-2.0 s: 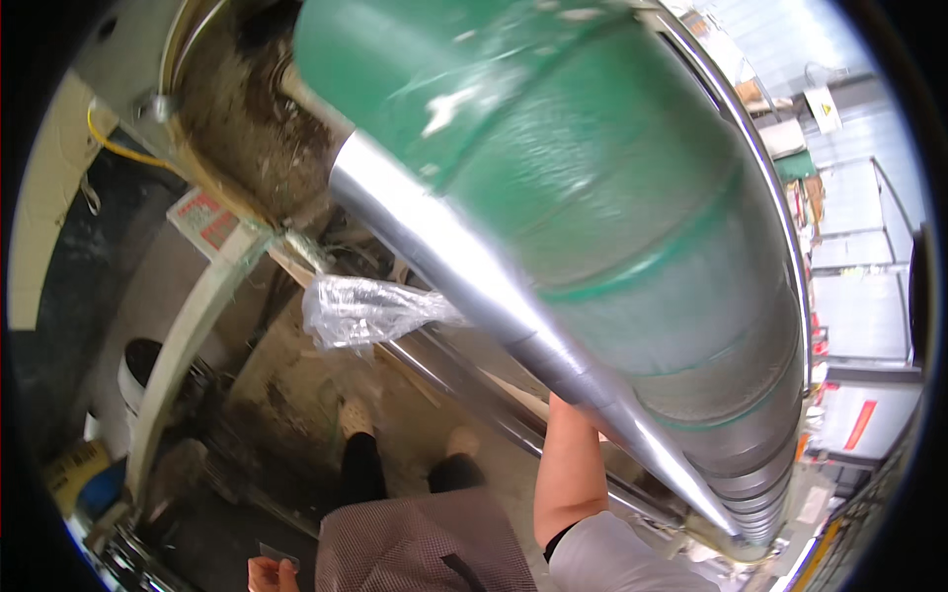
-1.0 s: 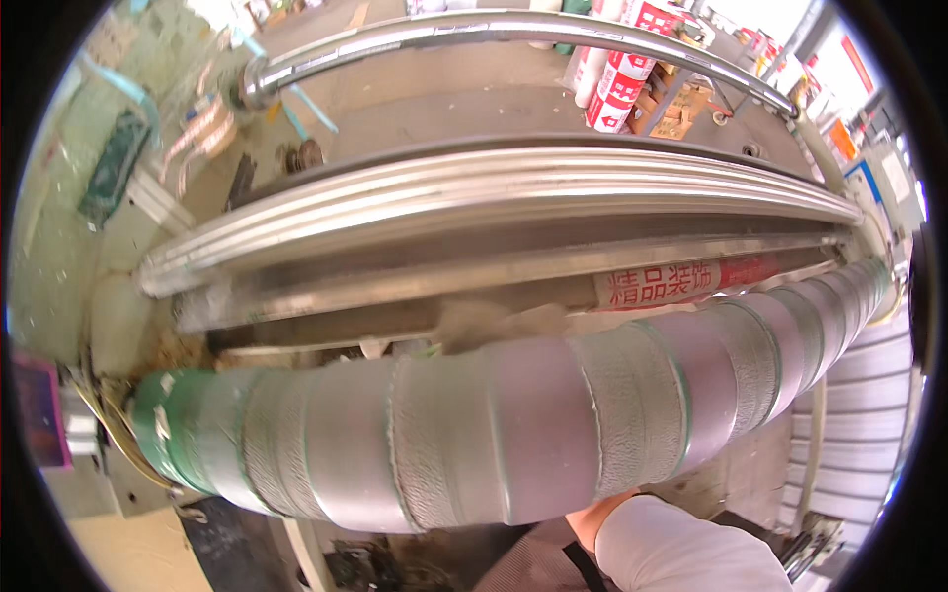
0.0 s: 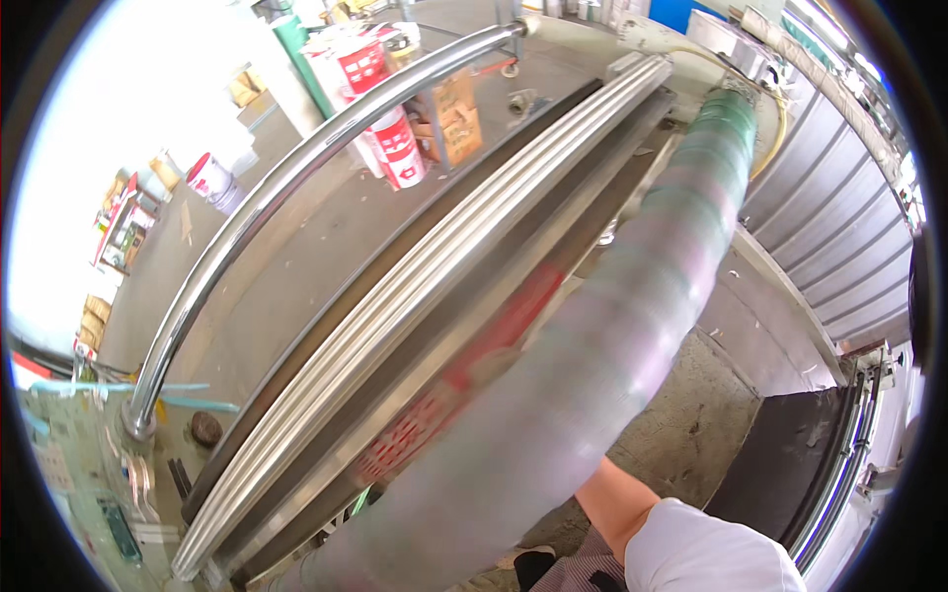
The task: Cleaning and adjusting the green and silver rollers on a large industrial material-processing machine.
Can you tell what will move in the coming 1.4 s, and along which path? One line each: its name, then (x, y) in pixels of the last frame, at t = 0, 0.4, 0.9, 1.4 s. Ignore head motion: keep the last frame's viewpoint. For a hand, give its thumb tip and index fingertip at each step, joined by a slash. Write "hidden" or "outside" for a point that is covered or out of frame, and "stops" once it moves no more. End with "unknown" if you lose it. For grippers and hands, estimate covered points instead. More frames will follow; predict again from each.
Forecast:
white rag with clear plastic wrap: hidden (585, 449) (683, 221) (730, 194)
left hand: outside (374, 473)/(365, 480) (354, 447)/(343, 464) (377, 446)/(365, 457)
right hand: (557, 388)/(528, 387) (670, 237)/(646, 231) (675, 219)/(652, 213) (707, 185)/(702, 190)

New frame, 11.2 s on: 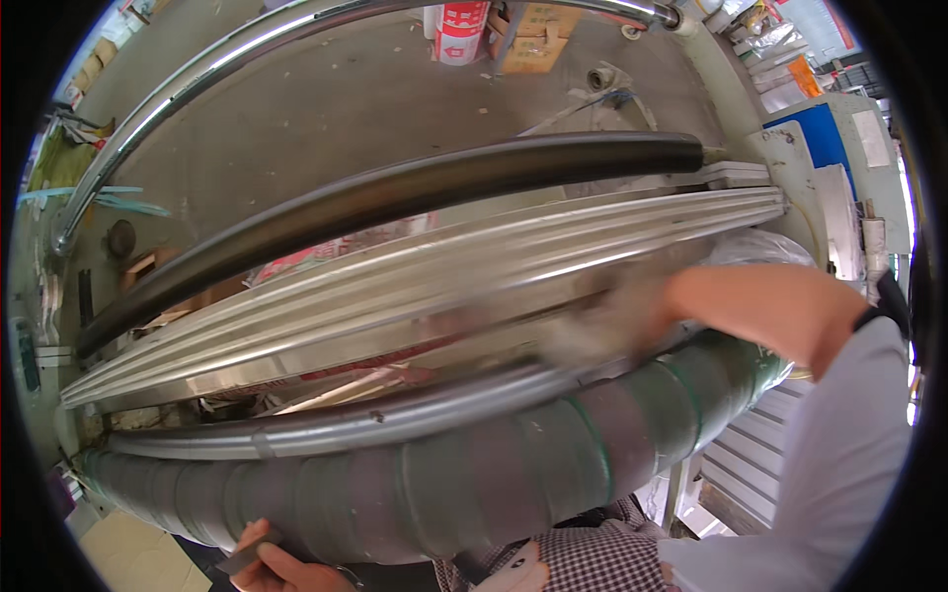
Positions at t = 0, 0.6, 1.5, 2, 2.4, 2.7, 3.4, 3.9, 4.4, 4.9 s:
white rag with clear plastic wrap: (600, 329) (274, 413) (592, 335) (580, 343) (573, 342) (569, 342) (570, 344) (573, 343) (559, 340) (275, 408)
small metal scraper blade: (246, 555) (256, 569) (358, 467) (405, 417) (410, 411) (415, 406) (414, 396) (409, 413) (214, 471) (106, 484)
left hand: (254, 544)/(255, 545) (258, 568)/(258, 558) (286, 413)/(282, 412) (377, 416)/(371, 409) (379, 410)/(379, 398) (383, 411)/(386, 402) (378, 409)/(383, 402) (370, 412)/(385, 405) (351, 402)/(362, 391) (115, 487)/(114, 481)
right hand: (577, 316)/(555, 313) (249, 431)/(258, 423) (558, 352)/(543, 338) (549, 350)/(541, 337) (544, 358)/(540, 345) (537, 355)/(540, 344) (543, 355)/(542, 350) (549, 358)/(546, 353) (543, 362)/(546, 352) (266, 432)/(292, 425)

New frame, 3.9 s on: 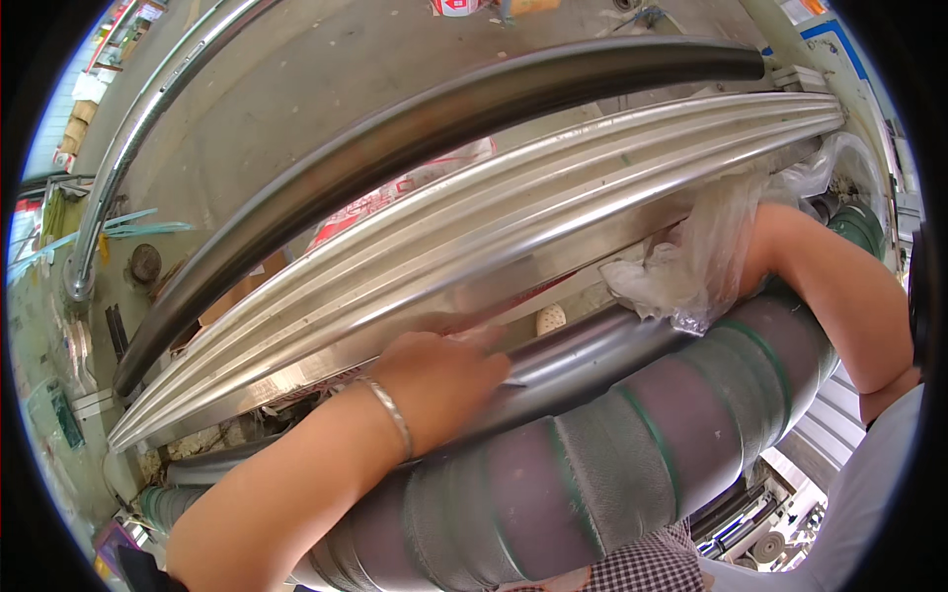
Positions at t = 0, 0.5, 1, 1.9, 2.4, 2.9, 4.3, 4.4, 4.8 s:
white rag with clear plastic wrap: (687, 266) (673, 265) (346, 415) (296, 441) (211, 453) (215, 461) (164, 468) (186, 463) (164, 466)
small metal scraper blade: (512, 385) (285, 505) (166, 541) (221, 575) (154, 558) (160, 547) (172, 550) stops
left hand: (465, 393)/(481, 381) (443, 386)/(454, 370) (176, 542)/(174, 535) (218, 570)/(216, 564) (158, 556)/(160, 550) (156, 542)/(165, 547) (170, 546)/(173, 543) stops
right hand: (664, 288)/(659, 283) (661, 293)/(659, 281) (341, 446)/(370, 430) (273, 460)/(296, 437) (200, 459)/(225, 444) (205, 477)/(228, 462) (153, 480)/(173, 471) (169, 479)/(191, 469) (162, 488)/(170, 480)

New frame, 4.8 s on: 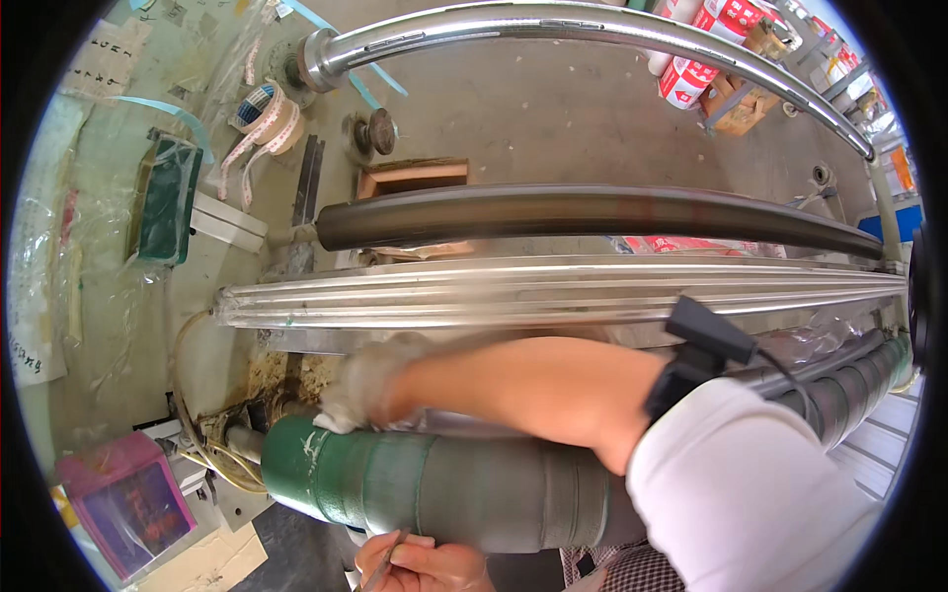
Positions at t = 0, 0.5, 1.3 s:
white rag with clear plastic wrap: (360, 388) (364, 395) (340, 375)
right hand: (341, 423)/(348, 413) (327, 407)/(354, 400) (308, 368)/(341, 376)

